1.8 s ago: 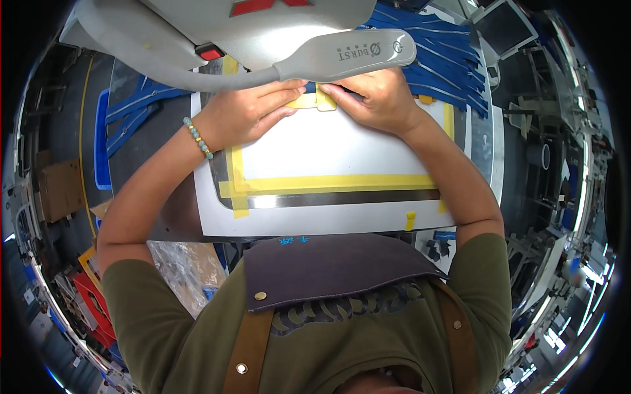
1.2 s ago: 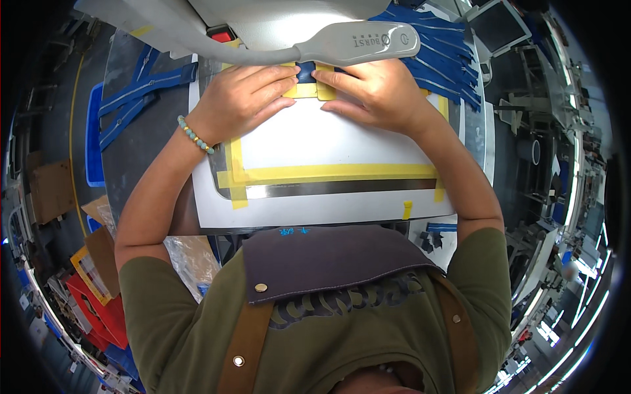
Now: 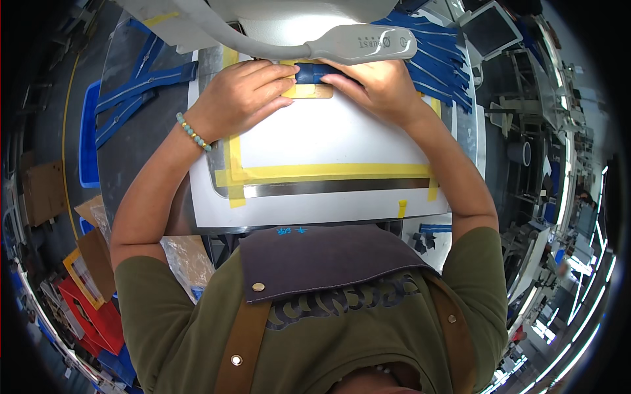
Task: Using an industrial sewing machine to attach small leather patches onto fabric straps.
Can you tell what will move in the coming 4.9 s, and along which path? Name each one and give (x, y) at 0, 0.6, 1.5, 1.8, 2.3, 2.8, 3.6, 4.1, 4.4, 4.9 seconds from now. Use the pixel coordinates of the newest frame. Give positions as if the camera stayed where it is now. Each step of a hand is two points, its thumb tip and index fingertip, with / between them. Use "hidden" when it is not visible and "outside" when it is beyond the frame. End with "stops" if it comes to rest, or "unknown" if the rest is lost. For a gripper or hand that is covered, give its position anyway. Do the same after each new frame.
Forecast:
blue zipper strap: (347, 72) hidden hidden hidden hidden (354, 77) (361, 71) hidden hidden hidden
right hand: (331, 74)/(332, 63) (325, 75)/(318, 72) (323, 87)/(319, 82) (325, 91)/(320, 86) (326, 92)/(316, 83) (346, 27)/(332, 18) (339, 100)/(327, 89) stops

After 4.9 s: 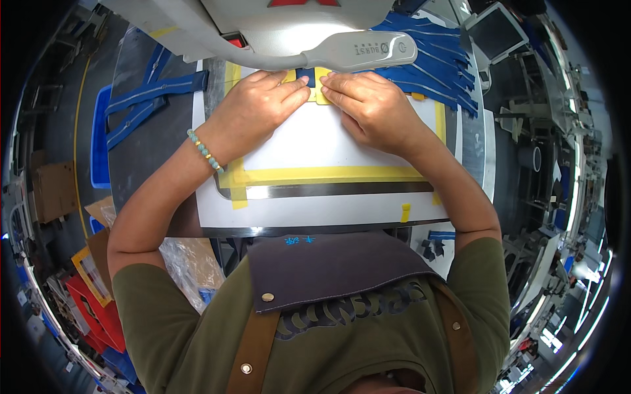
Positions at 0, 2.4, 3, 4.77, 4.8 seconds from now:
small navy leather patch: (306, 77) (188, 90) stops
left hand: (283, 103)/(304, 89) (137, 91)/(127, 87) (137, 205)/(123, 196) (189, 214)/(164, 217) (190, 212)/(165, 214)
right hand: (344, 107)/(329, 94) (368, 174)/(359, 163) (359, 185)/(334, 178) (376, 178)/(359, 149) (378, 179)/(360, 150)

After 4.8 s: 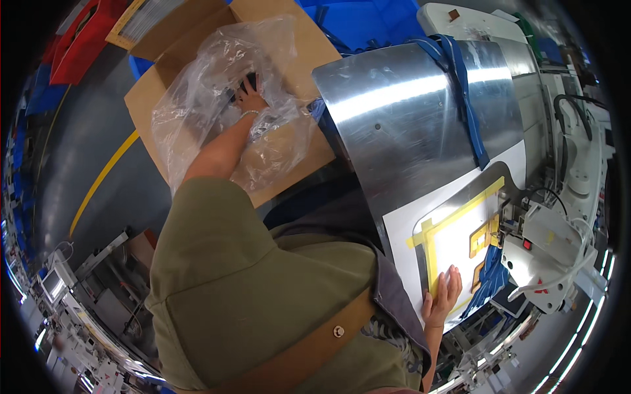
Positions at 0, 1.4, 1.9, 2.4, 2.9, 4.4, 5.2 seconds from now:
bunch of navy leather patches: (246, 86) (447, 236) (434, 249) (431, 245) (433, 253) (435, 264) (437, 259)
left hand: (271, 105)/(258, 75) (442, 236)/(468, 253) (407, 280)/(456, 269) (418, 273)/(450, 267) (424, 293)/(452, 259) (461, 262)/(470, 260) (462, 245)/(469, 253)
right hand: (428, 293)/(440, 274) (441, 302)/(450, 295) (443, 343)/(449, 340) (492, 272)/(501, 267) (505, 259)/(504, 255) (436, 292)/(452, 281) (475, 253)/(469, 248)

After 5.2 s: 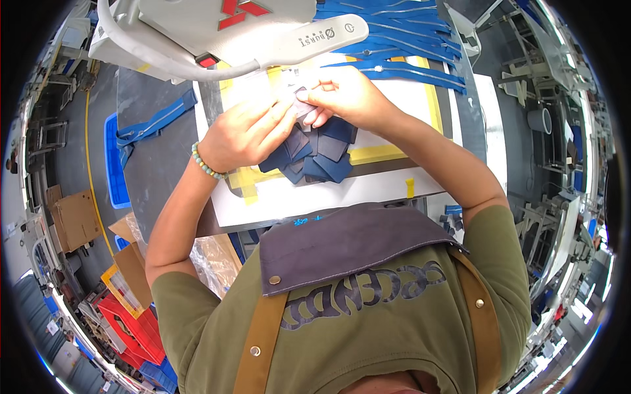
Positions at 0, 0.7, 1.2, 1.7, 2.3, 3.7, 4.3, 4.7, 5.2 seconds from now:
small navy leather patch: (304, 101) (284, 78) (292, 79) (294, 82) (295, 79) (287, 81) (288, 76) stops
blue zipper strap: (399, 70) (399, 70) (399, 70) (399, 70) (399, 70) (399, 70) (393, 69) (448, 36) (340, 68)
left hand: (278, 125)/(290, 113) (265, 104)/(279, 87) (269, 98)/(280, 86) (273, 97)/(284, 85) (278, 102)/(285, 90) (279, 105)/(291, 81) (278, 98)/(281, 87) (277, 99)/(280, 88) (288, 102)/(290, 83)
right hand: (300, 97)/(299, 102) (322, 90)/(311, 82) (324, 92)/(303, 85) (323, 92)/(302, 83) (321, 89)/(304, 83) (313, 94)/(304, 85) (360, 78)/(356, 68) (430, 8)/(426, 11) (318, 64)/(317, 56)

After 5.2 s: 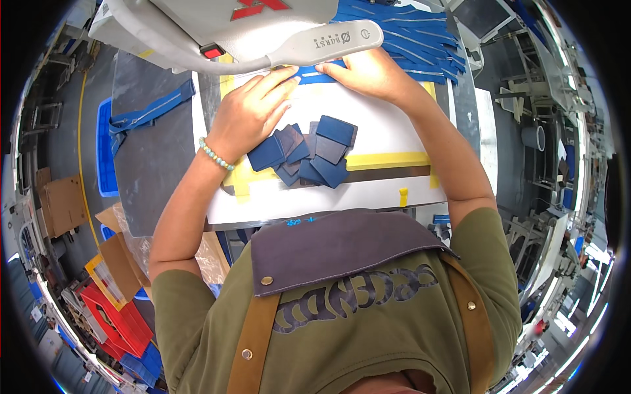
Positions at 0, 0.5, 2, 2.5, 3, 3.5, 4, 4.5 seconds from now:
blue zipper strap: (345, 72) (352, 73) (375, 73) (380, 75) (383, 74) stops
left hand: (288, 102)/(292, 83) (289, 104)/(292, 83) (266, 102)/(272, 83) (271, 113)/(278, 83) (288, 115)/(288, 83) (282, 107)/(286, 85) (284, 108)/(287, 82) (283, 108)/(285, 88)
right hand: (323, 66)/(322, 58) (331, 45)/(325, 23) (315, 97)/(302, 84) (313, 105)/(298, 86) (321, 105)/(309, 91) (325, 98)/(306, 85) (325, 101)/(302, 87) (323, 103)/(306, 89)

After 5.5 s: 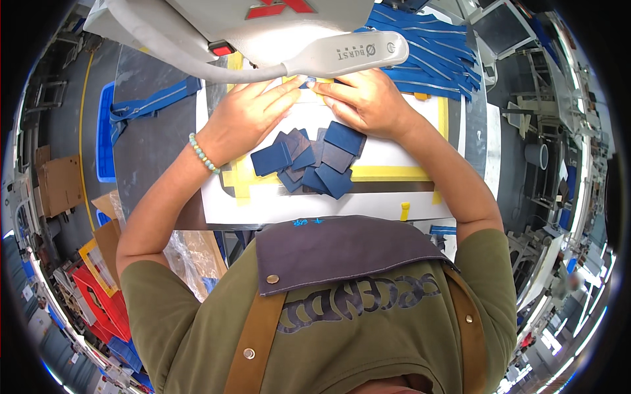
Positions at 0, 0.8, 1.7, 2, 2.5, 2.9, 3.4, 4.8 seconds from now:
blue zipper strap: (400, 85) (399, 86) (400, 86) (400, 86) (399, 83) (402, 83) (403, 84) (416, 89)
left hand: (282, 113)/(294, 93) (283, 108)/(294, 89) (284, 111)/(294, 98) (285, 109)/(298, 96) (279, 104)/(295, 92) (278, 104)/(296, 90) (275, 100)/(294, 83) (269, 94)/(276, 74)
right hand: (334, 103)/(320, 89) (330, 98)/(308, 87) (351, 107)/(330, 93) (348, 107)/(329, 93) (347, 103)/(330, 90) (349, 101)/(331, 89) (345, 99)/(327, 88) (347, 93)/(342, 78)

